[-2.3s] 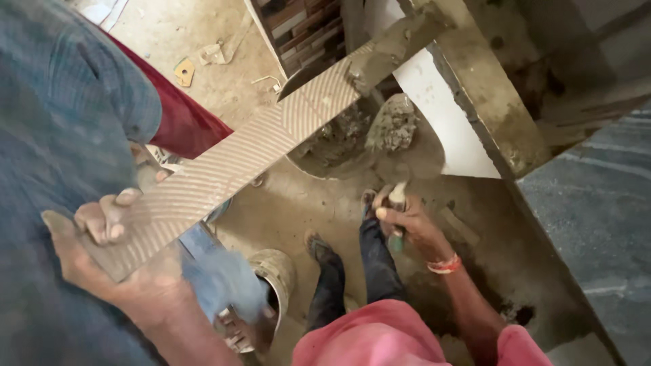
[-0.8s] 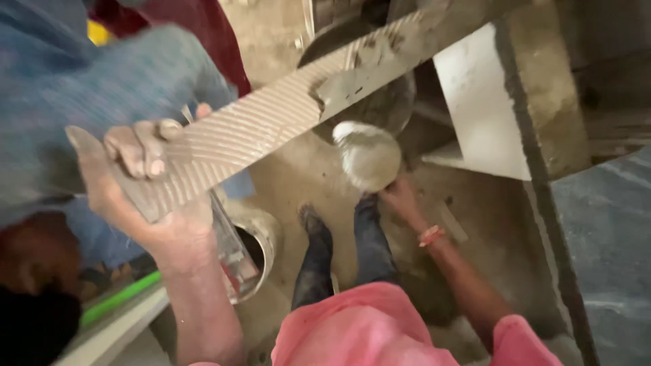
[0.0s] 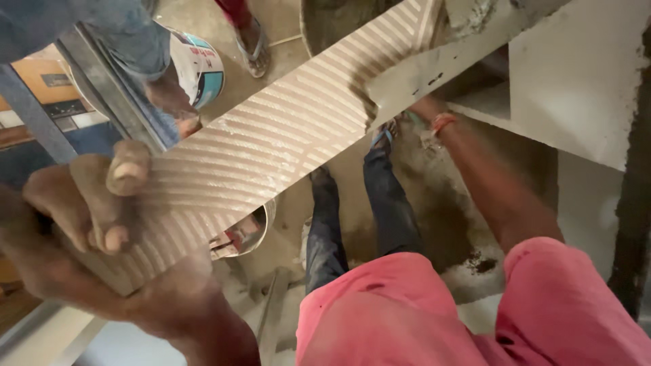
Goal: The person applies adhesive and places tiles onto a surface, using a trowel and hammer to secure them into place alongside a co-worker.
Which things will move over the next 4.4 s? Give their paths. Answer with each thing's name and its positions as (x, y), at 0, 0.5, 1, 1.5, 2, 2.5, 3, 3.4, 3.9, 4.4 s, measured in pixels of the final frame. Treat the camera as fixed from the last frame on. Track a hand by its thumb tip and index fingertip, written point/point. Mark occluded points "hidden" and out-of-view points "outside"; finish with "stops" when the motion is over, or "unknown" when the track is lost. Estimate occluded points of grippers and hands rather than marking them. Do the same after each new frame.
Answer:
long narrow tile strip: (336, 97) (346, 96) (357, 101) (445, 175) (471, 211) (494, 277) (535, 241) (516, 222) (438, 318) (416, 307)
green-handled trowel: (415, 118) (403, 126) (407, 113) (495, 157) (400, 164) (474, 153) (499, 124) (485, 106) (386, 172) (346, 175)
left hand: outside/(102, 244) outside/(92, 237) outside/(68, 222) outside outside unknown
right hand: (388, 95)/(391, 76) (387, 101)/(388, 84) (415, 127)/(406, 111) (447, 229)/(444, 218) (422, 220)/(418, 188) (454, 219)/(463, 192) (495, 180)/(507, 167) (494, 182)/(505, 160) (401, 228)/(386, 201) (353, 219)/(348, 197)

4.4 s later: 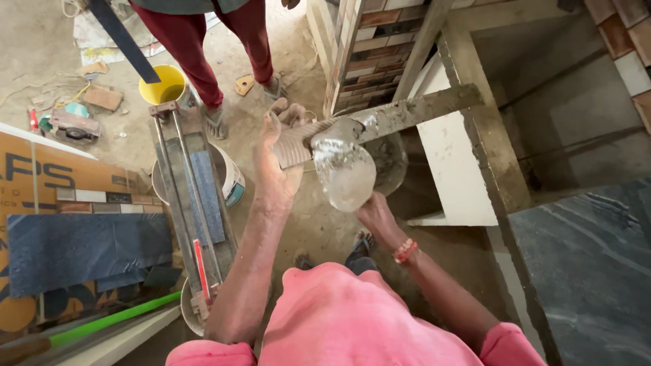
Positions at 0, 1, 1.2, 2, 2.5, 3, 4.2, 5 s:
long narrow tile strip: (376, 122) (368, 124) (374, 114) (362, 124) (360, 120) (373, 111) (378, 114) (387, 117)
green-handled trowel: (348, 178) (465, 82) (498, 124) (359, 205) (356, 205) (372, 200) (338, 196) (387, 190)
right hand: (351, 204)/(348, 194) (479, 111)/(480, 107) (485, 163)/(484, 171) (352, 189)/(354, 186) (348, 191)/(351, 180) (373, 211)/(371, 218) (358, 212)/(353, 198) (388, 212)/(392, 200)

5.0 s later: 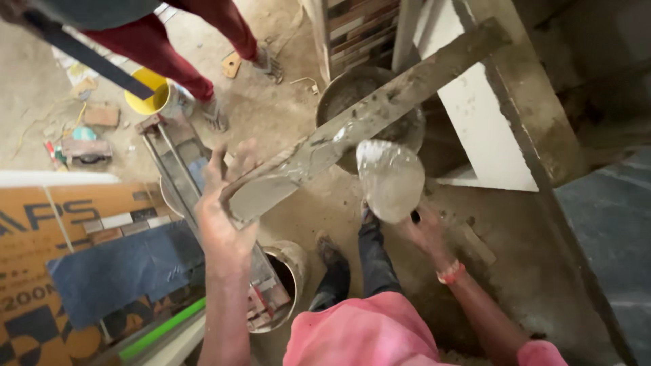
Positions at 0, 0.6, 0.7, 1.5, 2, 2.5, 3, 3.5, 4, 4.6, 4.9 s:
long narrow tile strip: (364, 119) (366, 115) (371, 118) (361, 123) (363, 123) (365, 120) (379, 105) (387, 101) (376, 121) (387, 143) (425, 227)
green-handled trowel: (393, 185) (422, 147) (413, 125) (491, 95) (497, 128) (428, 98) (425, 164) (400, 159) (413, 155) stops
left hand: (210, 173)/(223, 145) (209, 162)/(221, 143) (213, 160)/(226, 142) (208, 167)/(217, 156) (211, 162)/(220, 151) (216, 156)/(221, 148) (243, 149)/(229, 136) (261, 145)/(238, 130) (231, 151)/(234, 148) (218, 196)/(231, 187) (247, 198)/(255, 189)
right hand: (397, 210)/(400, 196) (420, 184)/(423, 176) (410, 166)/(413, 161) (499, 134)/(481, 133) (497, 165)/(491, 167) (415, 125)/(418, 114) (421, 187)/(426, 177) (392, 161)/(392, 167) (461, 96)/(446, 89) (534, 80)/(495, 60) (621, 242)/(581, 207)

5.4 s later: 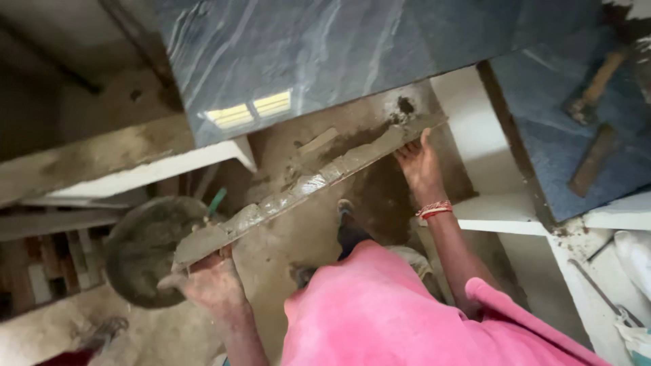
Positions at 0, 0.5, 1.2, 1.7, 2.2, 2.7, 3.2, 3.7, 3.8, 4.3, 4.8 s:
long narrow tile strip: (310, 185) (334, 134) (326, 121) (326, 109) (322, 115) (319, 113) (319, 114) (317, 113) (315, 113) (319, 119) (338, 105)
left hand: (169, 276)/(188, 239) (230, 182)/(233, 169) (226, 152)/(229, 143) (227, 150)/(231, 142) (218, 143)/(222, 142) (215, 141)/(222, 140) (216, 142)/(222, 142) (216, 141)/(223, 141) (215, 140)/(221, 138) (262, 138)/(259, 132) (307, 114)/(309, 113)
right hand: (427, 132)/(406, 129) (431, 100)/(414, 100) (420, 89)/(410, 93) (411, 85)/(407, 80) (423, 82)/(403, 93) (422, 80)/(402, 92) (422, 82)/(403, 93) (420, 80)/(402, 88) (419, 80)/(402, 86) (420, 87)/(409, 94) (426, 76)/(409, 84)

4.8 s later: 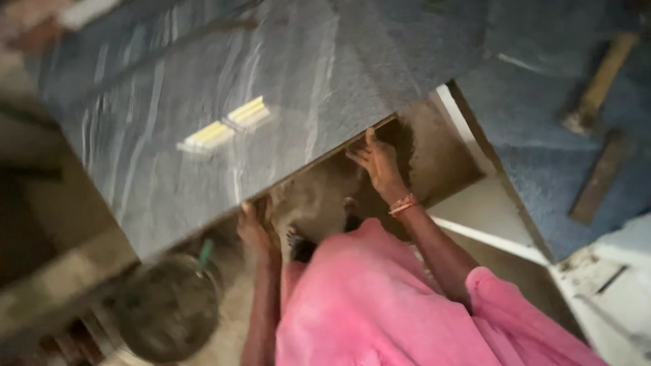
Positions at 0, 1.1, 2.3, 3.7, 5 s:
long narrow tile strip: (280, 185) (295, 179) (266, 192) (258, 191) (259, 191)
wooden-handled hammer: (601, 84) (601, 84) hidden hidden (584, 89)
left hand: (247, 205)/(253, 195) (246, 204)/(254, 194) (244, 208)/(251, 198) (257, 192)/(257, 187) (238, 204)/(245, 190)
right hand: (372, 133)/(360, 134) (372, 135)/(359, 140) (394, 161)/(391, 147) (145, 246)/(138, 265) (553, 134)/(552, 117)

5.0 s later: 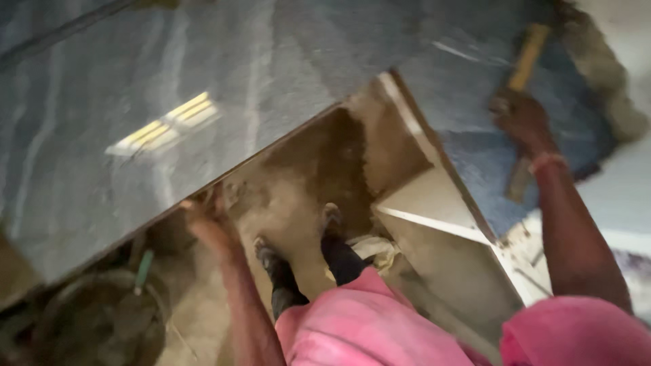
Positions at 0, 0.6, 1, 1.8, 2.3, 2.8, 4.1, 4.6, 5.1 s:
long narrow tile strip: (209, 188) (208, 190) (197, 195) (199, 194) (204, 195) (208, 190) (191, 201) (179, 204) (193, 199)
wooden-handled hammer: (521, 75) (324, 209) (284, 211) (285, 228) (290, 207) (315, 206) (287, 220) (281, 211) (224, 273)
left hand: (184, 204)/(192, 188) (195, 201)/(191, 190) (199, 201)/(183, 192) (199, 200)/(188, 192) (200, 202)/(188, 192) (196, 200)/(185, 189) (185, 205)/(186, 195) (188, 205)/(184, 196) (205, 203)/(195, 192)
right hand: (497, 118)/(495, 102) (330, 257)/(326, 246) (297, 255)/(293, 248) (295, 259)/(294, 256) (304, 250)/(301, 244) (326, 240)/(323, 232) (315, 277)/(302, 260) (298, 282)/(284, 266) (252, 319)/(250, 306)

